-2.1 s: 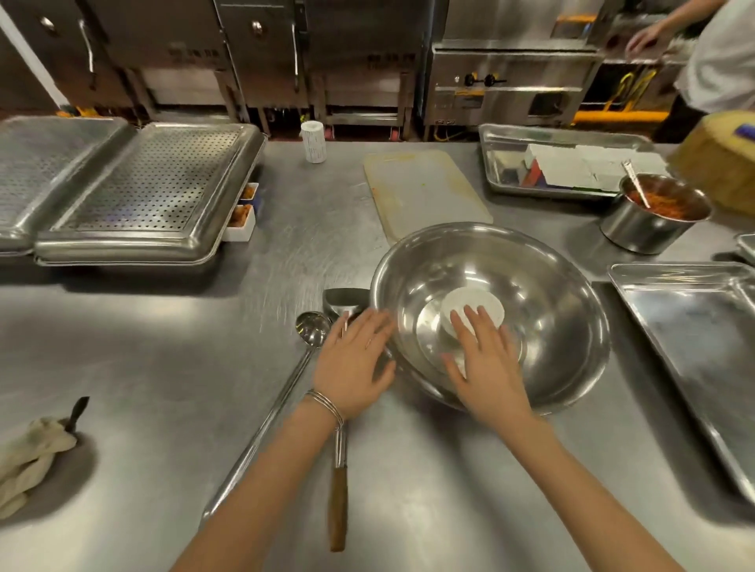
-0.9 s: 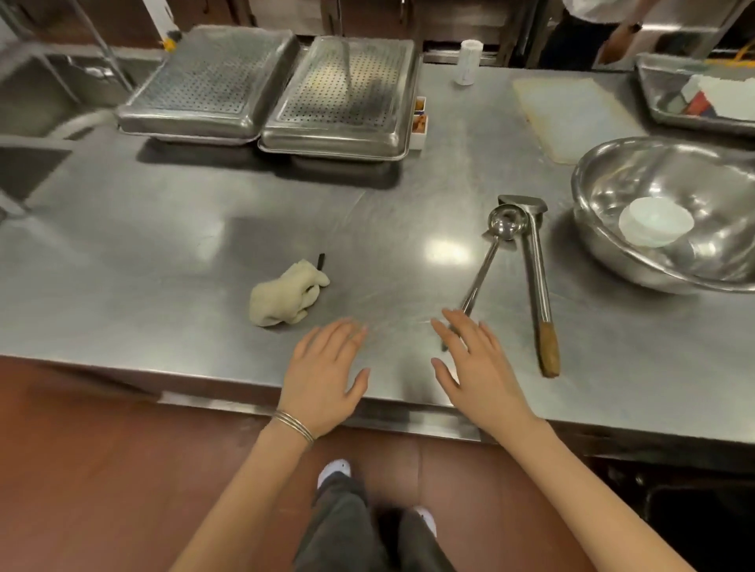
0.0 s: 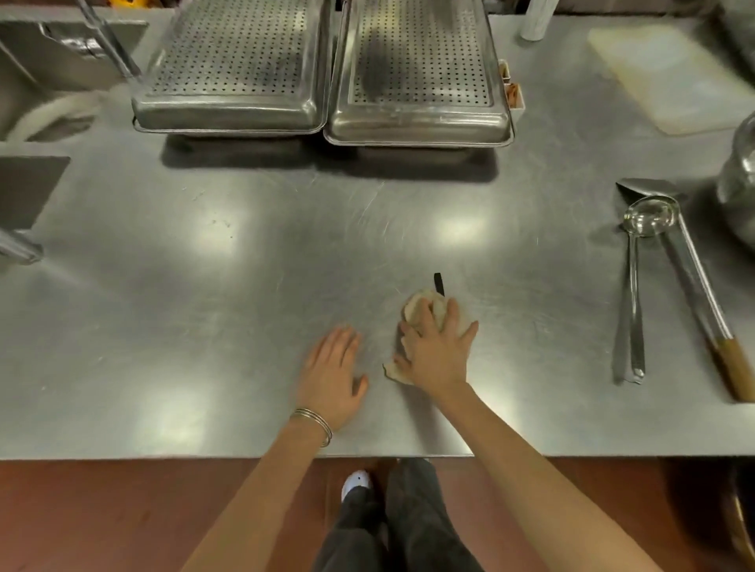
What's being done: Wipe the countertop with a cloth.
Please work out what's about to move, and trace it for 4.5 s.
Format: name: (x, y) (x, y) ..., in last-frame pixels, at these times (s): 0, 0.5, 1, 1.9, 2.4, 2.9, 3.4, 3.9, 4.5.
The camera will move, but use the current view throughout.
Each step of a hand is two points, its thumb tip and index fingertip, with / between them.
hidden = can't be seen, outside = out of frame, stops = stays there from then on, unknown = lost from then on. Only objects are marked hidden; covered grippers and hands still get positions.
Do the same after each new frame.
beige cloth with black loop: (422, 330) (502, 304) (530, 223) (442, 253) (490, 298) (485, 333) (388, 373) (271, 361) (229, 329)
left hand: (362, 378)/(351, 347) (441, 322)/(430, 293) (441, 321)/(431, 287) (440, 322)/(431, 291) (411, 368)/(403, 334) (342, 415)/(341, 377) (258, 424)/(266, 388) (169, 400)/(171, 368) (165, 396)/(171, 366)
right hand: (393, 366)/(405, 334) (490, 317)/(495, 288) (517, 222)/(529, 213) (444, 257)/(438, 246) (479, 300)/(484, 289) (465, 329)/(477, 325) (369, 383)/(378, 365) (253, 369)/(262, 354) (215, 335)/(218, 323)

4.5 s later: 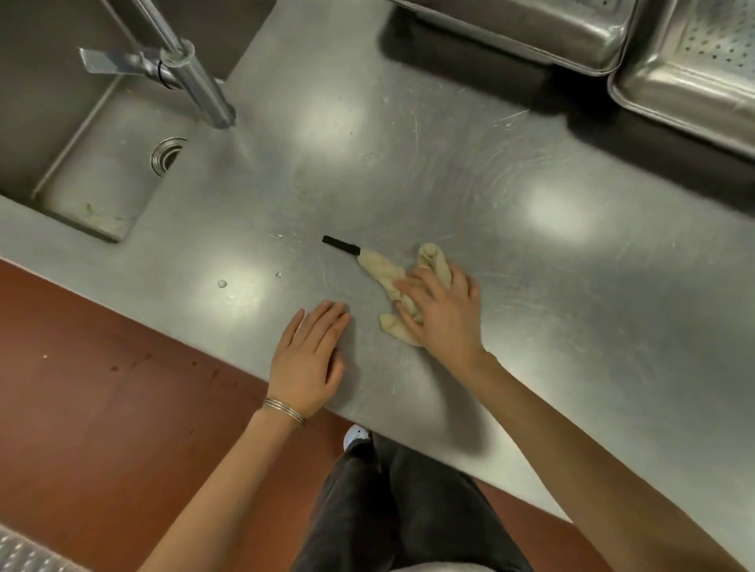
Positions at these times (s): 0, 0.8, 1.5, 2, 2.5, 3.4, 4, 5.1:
beige cloth with black loop: (408, 292) (532, 152) (373, 86) (394, 95) (448, 125) (283, 267) (218, 302) (357, 320)
left hand: (340, 349)/(346, 314) (414, 252)/(414, 215) (415, 252)/(413, 215) (414, 254)/(414, 216) (409, 261)/(414, 232) (147, 281)/(157, 248) (125, 299)/(139, 265) (285, 292)/(305, 263)
right hand: (402, 300)/(405, 285) (522, 145)/(536, 138) (362, 90)/(371, 78) (380, 93)/(389, 85) (434, 127)/(434, 110) (265, 275)/(265, 261) (196, 317)/(201, 296) (337, 330)/(354, 313)

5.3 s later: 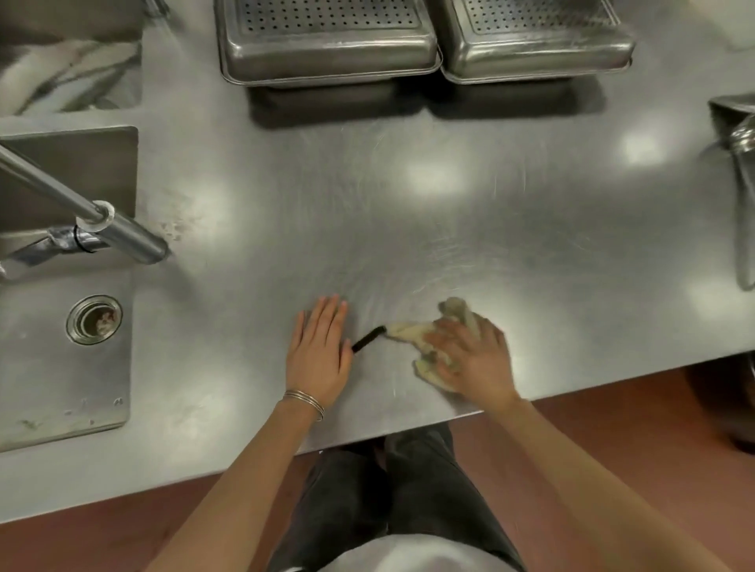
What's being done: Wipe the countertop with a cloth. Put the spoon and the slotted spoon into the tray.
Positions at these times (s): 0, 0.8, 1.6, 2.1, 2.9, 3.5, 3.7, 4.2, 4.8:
beige cloth with black loop: (436, 340) (467, 225) (481, 247) stops
steel ladle: (746, 200) (746, 200) (746, 200) (746, 200) (746, 200) (746, 200) (746, 200) (746, 200) (748, 174)
steel spatula with wooden handle: (734, 109) (734, 109) (734, 109) (734, 109) (734, 109) (734, 109) (734, 109) (734, 109) outside
left hand: (346, 338)/(339, 304) (413, 307)/(396, 275) (502, 314)/(494, 283) (718, 350)/(726, 306) outside outside outside outside (749, 239)/(737, 214)
right hand: (427, 356)/(433, 332) (465, 235)/(471, 228) (581, 330)/(585, 293) outside outside outside outside outside outside

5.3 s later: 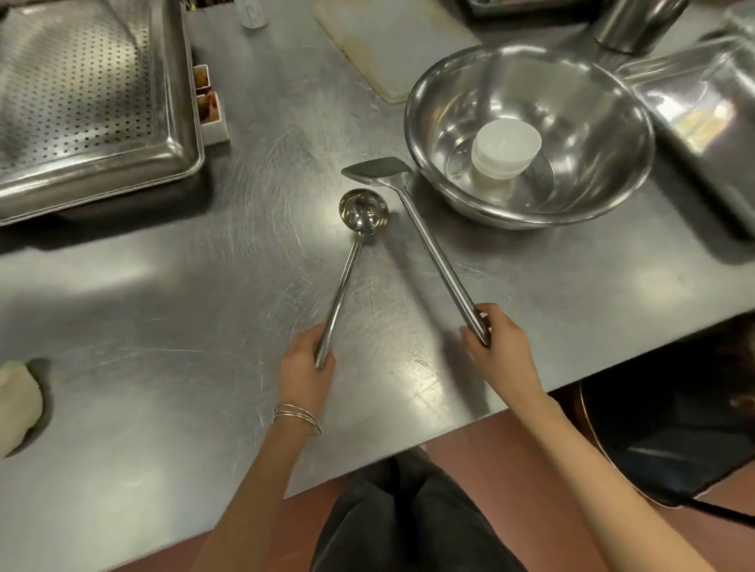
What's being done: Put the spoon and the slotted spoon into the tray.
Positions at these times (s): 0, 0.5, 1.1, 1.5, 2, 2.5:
steel ladle: (347, 274) (414, 273) (654, 288) (754, 240) outside (739, 124)
steel spatula with wooden handle: (434, 250) (544, 287) outside outside outside outside
left hand: (328, 352)/(326, 324) (364, 355)/(374, 323) (607, 361)/(610, 327) (715, 307)/(722, 279) (733, 178)/(740, 175) (724, 160)/(716, 154)
right hand: (462, 328)/(470, 312) (564, 420)/(580, 393) outside outside outside outside

